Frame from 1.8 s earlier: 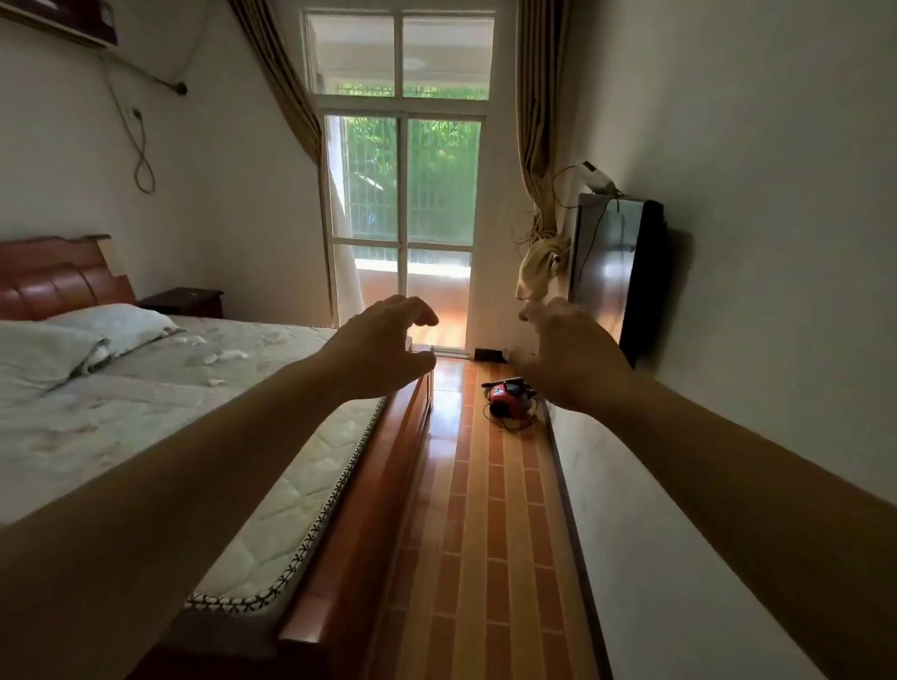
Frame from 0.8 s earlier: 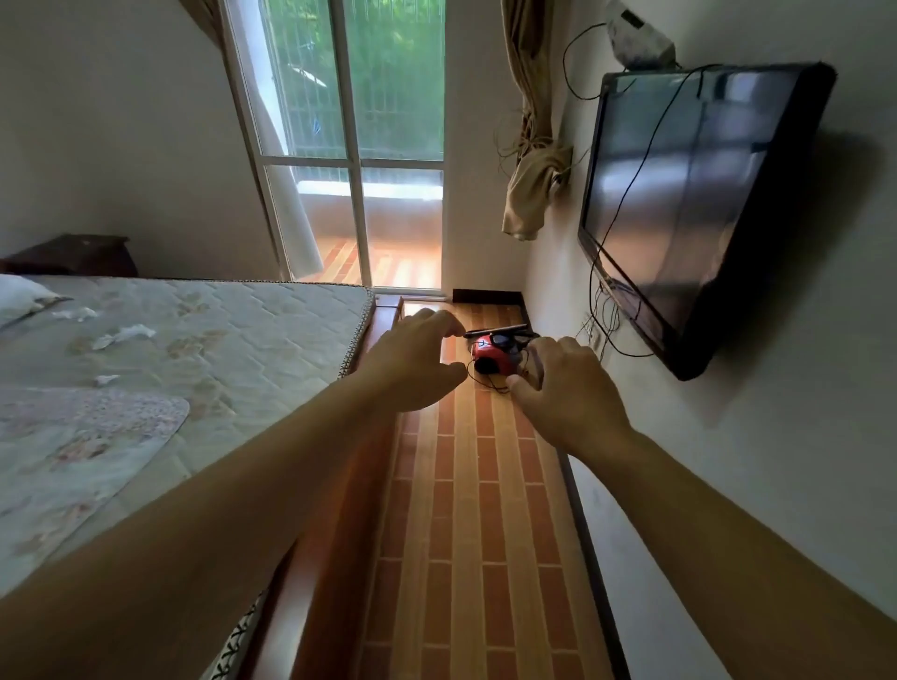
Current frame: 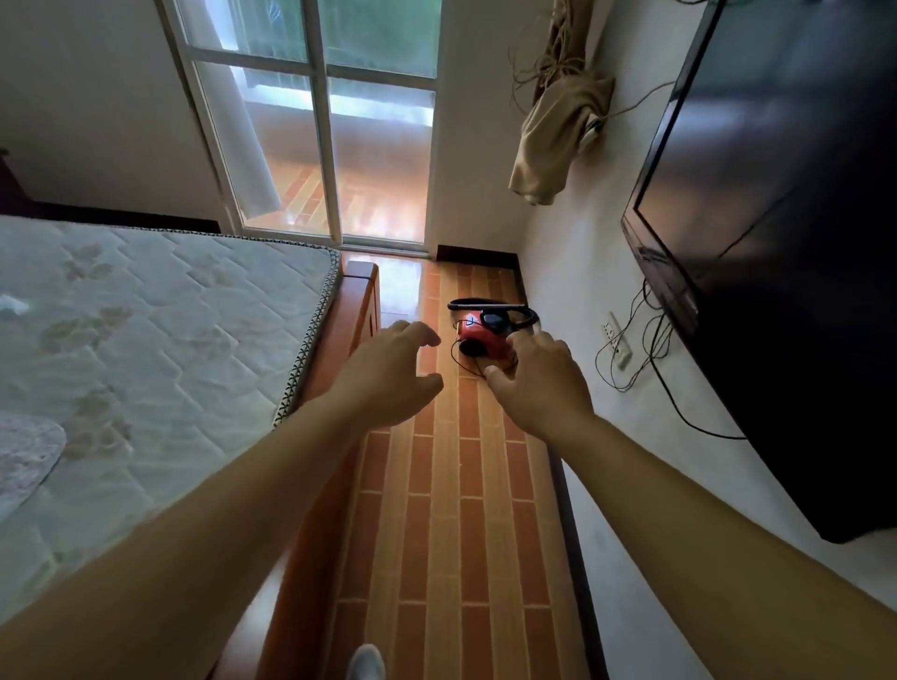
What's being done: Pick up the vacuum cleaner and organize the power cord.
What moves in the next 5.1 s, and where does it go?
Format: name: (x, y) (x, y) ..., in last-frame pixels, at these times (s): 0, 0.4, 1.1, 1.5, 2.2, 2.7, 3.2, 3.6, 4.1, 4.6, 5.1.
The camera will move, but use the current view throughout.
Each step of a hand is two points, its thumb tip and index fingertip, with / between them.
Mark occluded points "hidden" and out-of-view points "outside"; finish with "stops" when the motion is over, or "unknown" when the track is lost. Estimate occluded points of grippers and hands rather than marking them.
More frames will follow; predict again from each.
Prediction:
left hand: (443, 375)/(438, 335) (441, 292)/(440, 269) (444, 231)/(442, 221) (427, 200)/(429, 194) (441, 183)/(442, 180) (448, 186)/(453, 186) (463, 202)/(472, 205) (469, 224)/(477, 227) (475, 286)/(482, 290) (467, 322)/(474, 324) (463, 331)/(471, 335)
right hand: (484, 366)/(506, 338) (473, 292)/(492, 280) (470, 235)/(481, 229) (465, 210)/(478, 209) (480, 195)/(487, 199) (486, 200)/(497, 206) (486, 223)/(495, 232) (485, 244)/(491, 256) (481, 303)/(488, 313) (472, 336)/(475, 344) (472, 345)/(471, 342)

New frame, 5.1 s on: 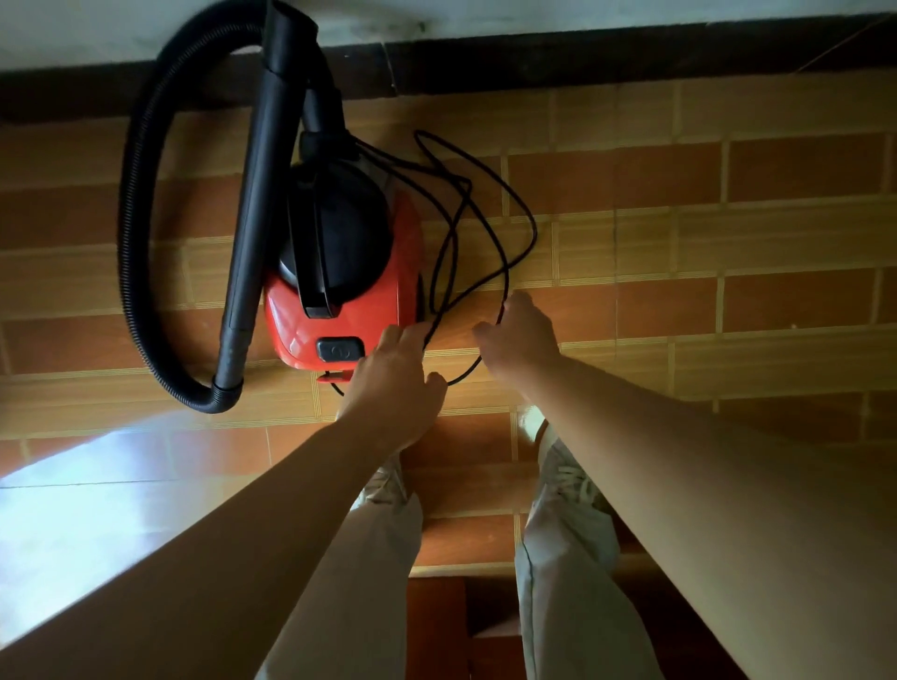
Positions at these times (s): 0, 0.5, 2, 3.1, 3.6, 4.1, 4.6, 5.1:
red and black vacuum cleaner: (341, 255) (341, 255) (341, 255) (341, 255) (341, 255) (345, 262) (345, 267) (344, 276)
black power cord with plug: (469, 245) (490, 234) (511, 295) (521, 309) (524, 298) (550, 315) (551, 320) (500, 337)
left hand: (434, 375)/(430, 334) (482, 311)/(435, 253) (523, 391)/(495, 358) (538, 386)/(517, 382) (540, 392)/(529, 362) (391, 432)/(397, 436) (377, 421)/(382, 411) (330, 440)/(329, 450)
right hand: (493, 328)/(492, 339) (513, 294)/(528, 282) (531, 297)/(550, 289) (528, 291)/(526, 312) (509, 328)/(510, 335) (524, 305)/(533, 325) (516, 300)/(520, 316) (462, 321)/(472, 334)

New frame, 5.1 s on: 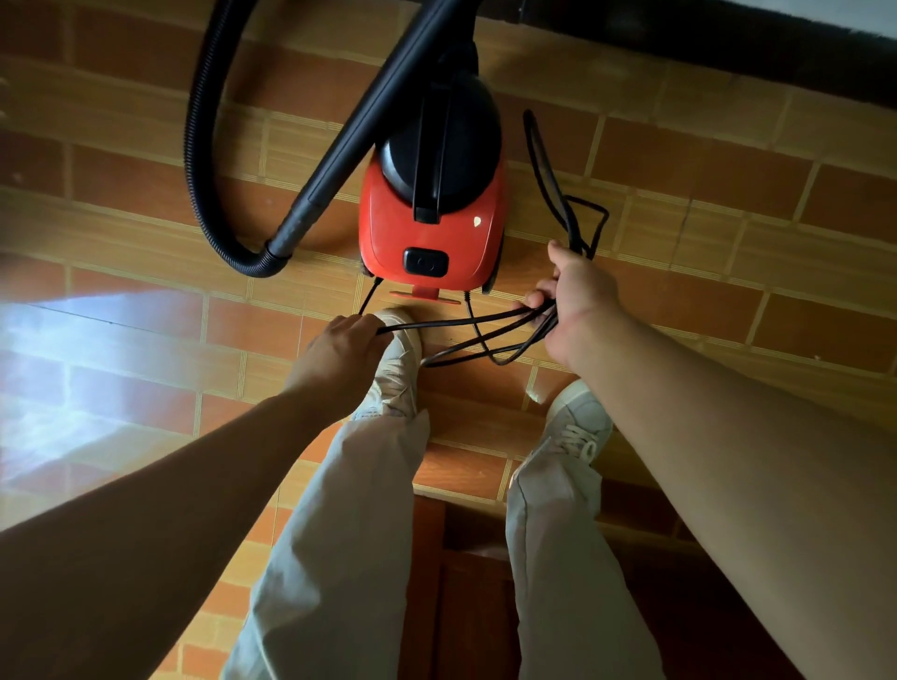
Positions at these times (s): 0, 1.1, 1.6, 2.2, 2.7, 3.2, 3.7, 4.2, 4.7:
red and black vacuum cleaner: (435, 182) (438, 196) (450, 214) stops
black power cord with plug: (554, 287) (552, 314) (580, 337) (578, 314) (581, 322) (583, 320) (579, 326) (567, 349) (581, 304)
left hand: (385, 330)/(376, 342) (395, 378)/(396, 370) (422, 407)/(440, 402) (414, 335)/(417, 327) (406, 322)/(412, 314) (402, 317)/(411, 311) (398, 332)/(405, 323) (412, 329)/(426, 328) (561, 215)/(568, 210)
right hand: (543, 250)/(543, 268) (535, 272)/(541, 289) (562, 290)/(565, 310) (563, 265)/(560, 276) (558, 274)/(561, 287) (558, 267)/(558, 278) (562, 262)/(559, 279) (551, 290)/(537, 317) (557, 285)/(538, 293)

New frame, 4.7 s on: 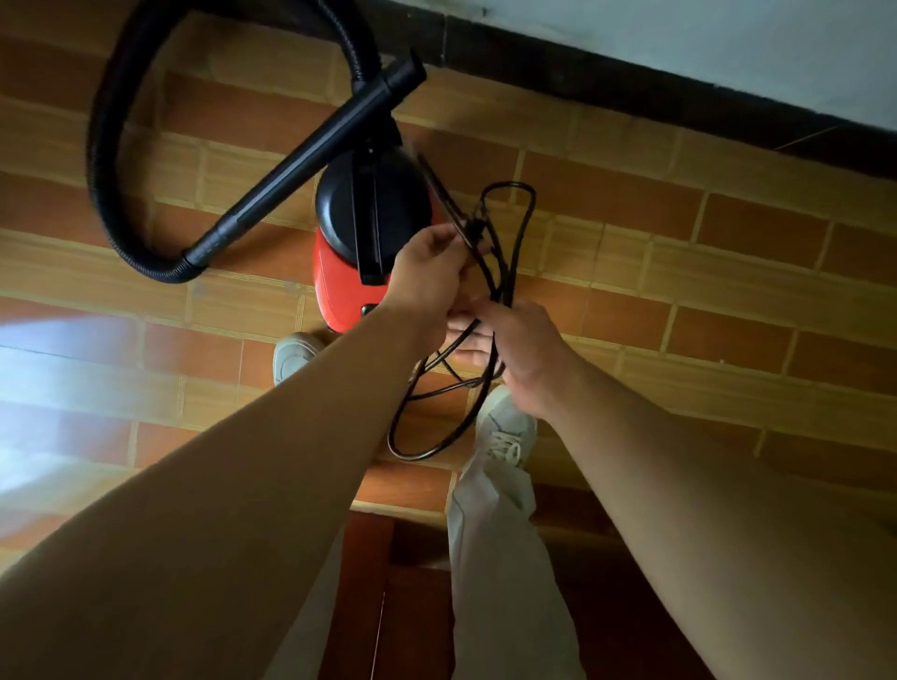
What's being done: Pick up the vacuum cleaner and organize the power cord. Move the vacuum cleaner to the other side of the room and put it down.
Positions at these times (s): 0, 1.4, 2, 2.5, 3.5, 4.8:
red and black vacuum cleaner: (369, 236) (368, 234) (354, 225) (422, 334) hidden hidden
black power cord with plug: (488, 320) (402, 220) (365, 238) (421, 337) hidden hidden
left hand: (465, 241)/(473, 237) (314, 165)/(294, 160) (280, 144)/(269, 165) outside unknown
right hand: (465, 303)/(448, 311) (383, 210)/(374, 218) (351, 213)/(343, 223) (347, 285)/(338, 305) unknown

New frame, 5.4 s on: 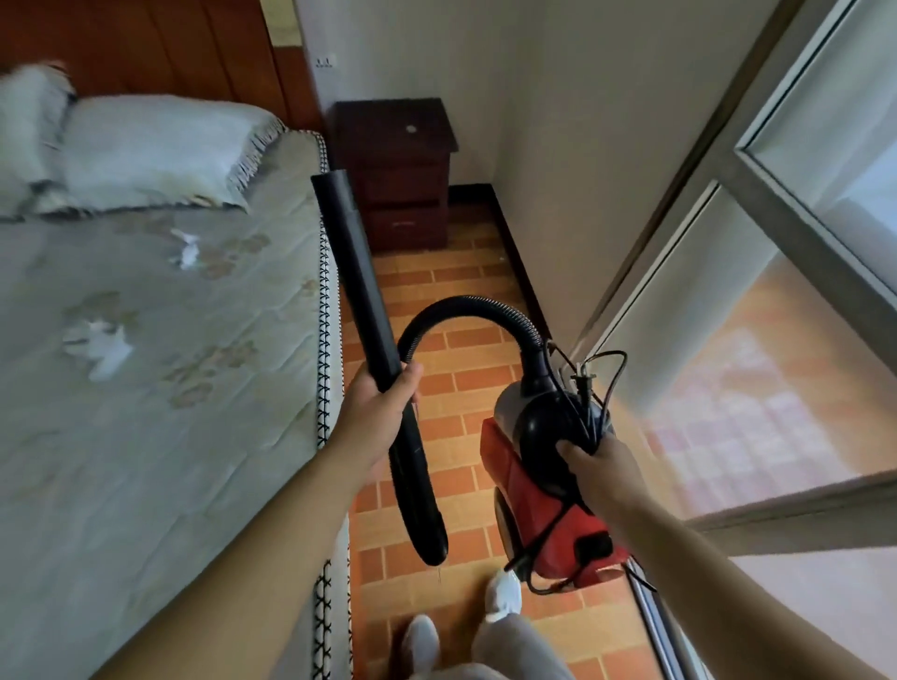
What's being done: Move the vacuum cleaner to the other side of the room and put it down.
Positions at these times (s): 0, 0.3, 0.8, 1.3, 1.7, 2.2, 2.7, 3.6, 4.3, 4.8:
red and black vacuum cleaner: (547, 480) (539, 346) (504, 226) (491, 171) (532, 164) (535, 153) (496, 155) (430, 228) (426, 290) (416, 313)
black power cord with plug: (589, 435) (555, 341) (518, 247) (515, 206) (542, 198) (543, 194) (514, 208) (412, 279) (401, 317) (394, 335)
left hand: (417, 362)/(415, 380) (429, 272)/(428, 288) (412, 186)/(409, 192) (436, 135)/(432, 151) (498, 137)/(491, 149) (527, 134)/(524, 140) (519, 151)/(510, 163) (471, 240)/(477, 246) (458, 298)/(462, 301) (447, 315)/(450, 319)
right hand: (561, 441)/(569, 446) (535, 346)/(541, 354) (505, 251)/(509, 253) (500, 207)/(510, 217) (526, 198)/(533, 208) (527, 192)/(533, 201) (499, 201)/(502, 209) (423, 274)/(418, 278) (417, 310)/(410, 314) (409, 327)/(401, 335)

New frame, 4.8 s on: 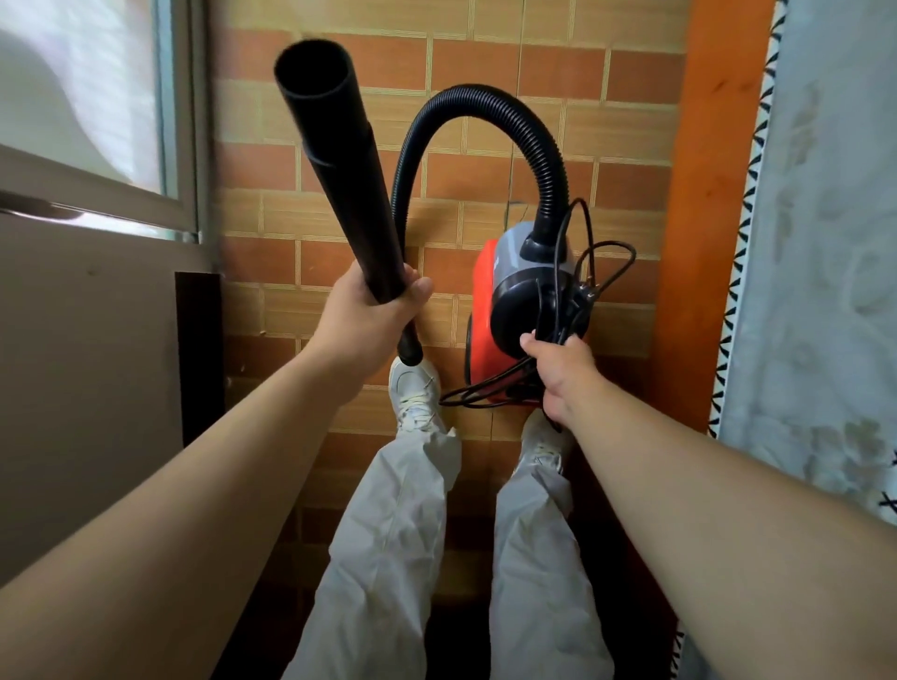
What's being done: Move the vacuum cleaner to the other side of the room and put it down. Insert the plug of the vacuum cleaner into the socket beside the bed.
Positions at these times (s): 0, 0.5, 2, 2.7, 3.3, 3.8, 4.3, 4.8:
red and black vacuum cleaner: (526, 315) (528, 318) (521, 350) (530, 358) stops
black power cord with plug: (561, 325) (563, 332) (601, 356) (648, 398) (668, 395) (752, 371) hidden hidden
left hand: (427, 281)/(415, 279) (469, 277)/(451, 279) (516, 290)/(489, 255) (562, 432)/(553, 435) (565, 465)/(567, 441) (672, 563)/(690, 560) outside unknown
right hand: (518, 338)/(536, 333) (522, 339)/(532, 334) (591, 354)/(587, 366) (635, 407)/(629, 416) (648, 402)/(632, 404) (746, 370)/(725, 357) unknown

